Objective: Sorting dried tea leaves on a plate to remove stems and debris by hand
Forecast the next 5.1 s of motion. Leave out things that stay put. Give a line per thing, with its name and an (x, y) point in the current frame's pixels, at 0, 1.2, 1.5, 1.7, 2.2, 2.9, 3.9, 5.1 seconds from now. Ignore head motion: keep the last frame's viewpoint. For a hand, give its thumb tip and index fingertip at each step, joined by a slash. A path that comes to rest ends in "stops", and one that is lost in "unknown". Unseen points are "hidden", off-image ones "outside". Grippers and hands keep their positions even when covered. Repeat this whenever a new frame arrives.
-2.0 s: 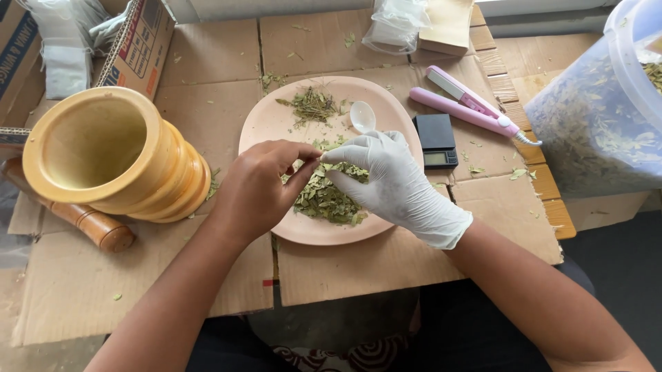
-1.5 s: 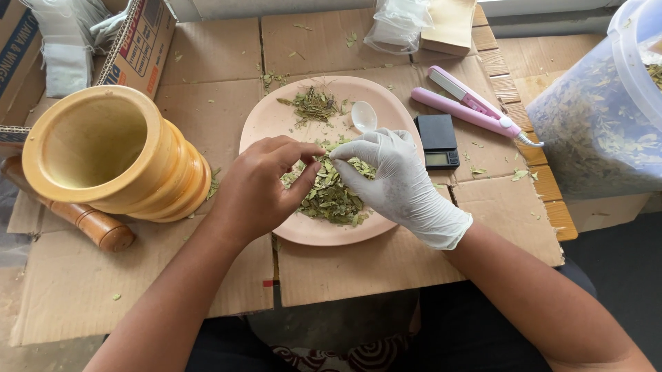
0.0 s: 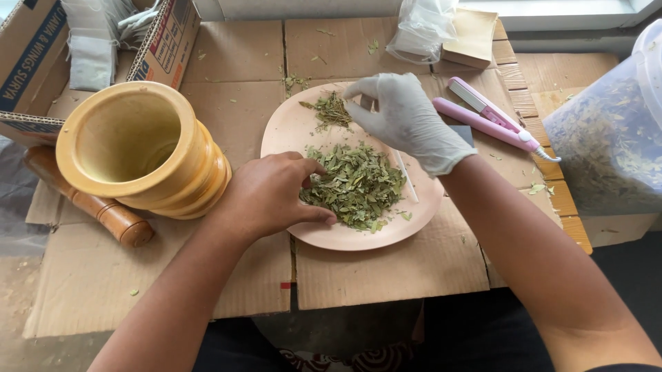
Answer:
left hand: (332, 219)/(321, 176) (325, 198)/(335, 166) (338, 211)/(346, 179) (338, 208)/(344, 180) (337, 207)/(340, 178) (328, 204)/(325, 193) (328, 201)/(328, 193) (345, 197)/(358, 151)
right hand: (348, 108)/(340, 102) (381, 183)/(371, 167) (377, 218)/(381, 208) (374, 208)/(386, 204) (377, 208)/(383, 203) (376, 184)/(370, 176) (383, 196)/(373, 190) (362, 189)/(357, 190)

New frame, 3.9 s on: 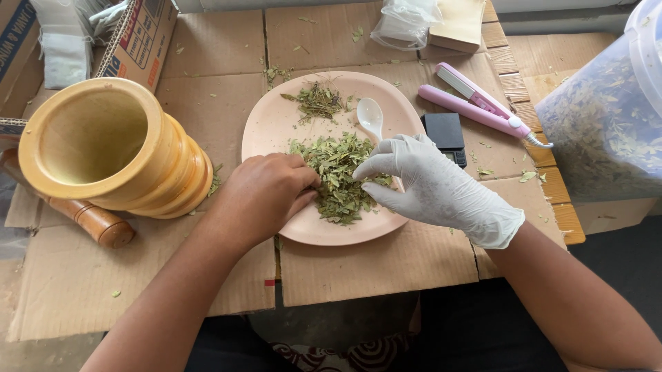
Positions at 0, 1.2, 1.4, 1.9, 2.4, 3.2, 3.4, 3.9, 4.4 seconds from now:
small dried tea stem: hidden (328, 183) (335, 176) (337, 177) (335, 180) (342, 159) (332, 127) (321, 86) hidden
left hand: (312, 196)/(312, 187) (326, 191)/(337, 143) (333, 192)/(330, 170) (330, 182)/(325, 179) (332, 183)/(325, 184) (321, 183)/(314, 174) (315, 184)/(311, 165) (302, 191)/(300, 166) (313, 193)/(312, 179)
right hand: (366, 188)/(356, 183) (344, 182)/(340, 184) (346, 177)/(341, 178) (348, 180)/(342, 179) (344, 182)/(340, 180) (350, 160)/(341, 161) (338, 131)/(332, 132) (328, 91)/(328, 86) (358, 184)/(344, 169)

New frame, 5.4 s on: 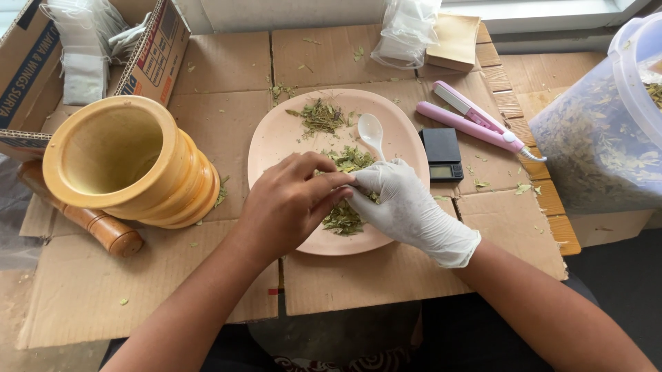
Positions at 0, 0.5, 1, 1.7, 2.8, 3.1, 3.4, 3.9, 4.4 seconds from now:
small dried tea stem: (351, 183) (335, 171) (339, 172) (334, 129) hidden hidden hidden hidden hidden
left hand: (345, 188)/(350, 181) (330, 170)/(330, 167) (332, 168)/(331, 167) (312, 170)/(317, 150) (333, 212)/(329, 170) (341, 212)/(336, 192) (337, 204)/(336, 193) (339, 197)/(334, 191) (335, 190)/(333, 187)
right hand: (348, 191)/(343, 192) (344, 197)/(335, 176) (345, 178)/(343, 176) (342, 136)/(341, 132) (371, 206)/(370, 196) (371, 197)/(369, 195) (372, 193)/(365, 189) (363, 184)/(355, 181) (351, 190)/(344, 186)

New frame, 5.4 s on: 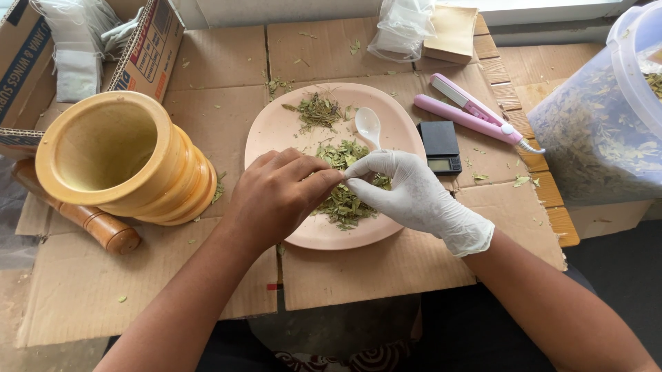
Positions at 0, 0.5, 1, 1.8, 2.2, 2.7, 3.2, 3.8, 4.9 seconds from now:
small dried tea stem: (344, 179) (336, 166) (339, 170) (334, 131) (323, 85) hidden hidden hidden hidden
left hand: (331, 179)/(336, 178) (331, 175)/(330, 170) (334, 176)/(331, 173) (321, 183)/(321, 138) (324, 191)/(319, 161) (325, 191)/(322, 171) (321, 191)/(318, 173) (314, 187)/(313, 178) (347, 209)/(325, 162)
right hand: (352, 186)/(342, 177) (342, 183)/(339, 164) (345, 172)/(340, 166) (339, 131)/(330, 135) (325, 92)/(323, 83) (354, 135)/(326, 147) (357, 136)/(321, 122) (361, 144)/(336, 143) (382, 172)/(380, 163)

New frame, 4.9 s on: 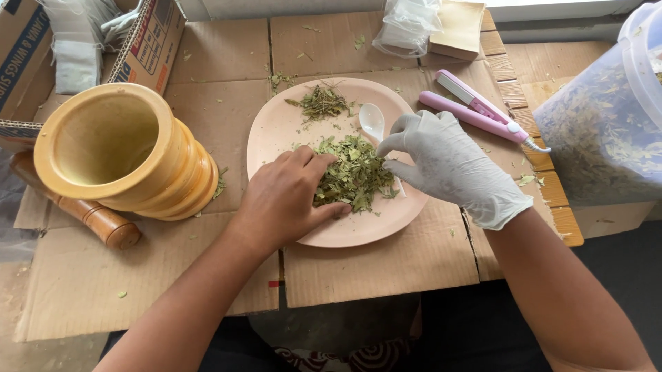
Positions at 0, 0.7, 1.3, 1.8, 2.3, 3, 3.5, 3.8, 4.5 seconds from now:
left hand: (352, 208)/(331, 159) (341, 179)/(337, 155) (341, 177)/(341, 165) (329, 179)/(331, 165) (330, 187)/(332, 180) (326, 178)/(326, 178) (321, 175)/(323, 174) (320, 168)/(321, 160) (318, 172)/(319, 170)
right hand: (388, 170)/(386, 161) (366, 165)/(370, 163) (358, 171)/(351, 165) (372, 171)/(359, 159) (353, 180)/(348, 178) (358, 174)/(347, 169) (348, 180)/(336, 169) (340, 179)/(333, 169) (342, 173)/(337, 172)

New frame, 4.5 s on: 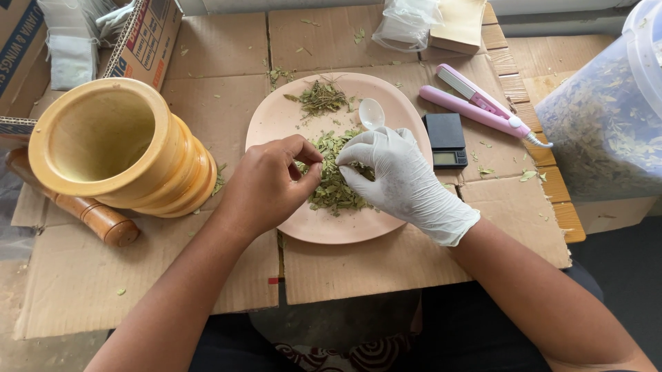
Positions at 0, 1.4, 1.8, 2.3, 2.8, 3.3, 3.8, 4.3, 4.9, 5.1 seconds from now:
small dried tea stem: (323, 162) (334, 165) (332, 166) (325, 157) (328, 156) (331, 158) (319, 106) (317, 88) hidden hidden
left hand: (317, 167)/(317, 165) (330, 169)/(331, 170) (327, 169)/(327, 171) (325, 170)/(324, 173) (325, 165)/(326, 168) (325, 164)/(324, 167) (327, 177)/(315, 143) (327, 180)/(323, 166) (340, 192)/(330, 152) (340, 188)/(334, 162)
right hand: (341, 168)/(336, 167) (343, 163)/(343, 164) (341, 163)/(343, 164) (337, 163)/(325, 154) (339, 161)/(332, 158) (340, 159)/(338, 159) (323, 106)/(317, 117) (319, 91)/(316, 92) (350, 182)/(341, 153) (350, 172)/(341, 161)

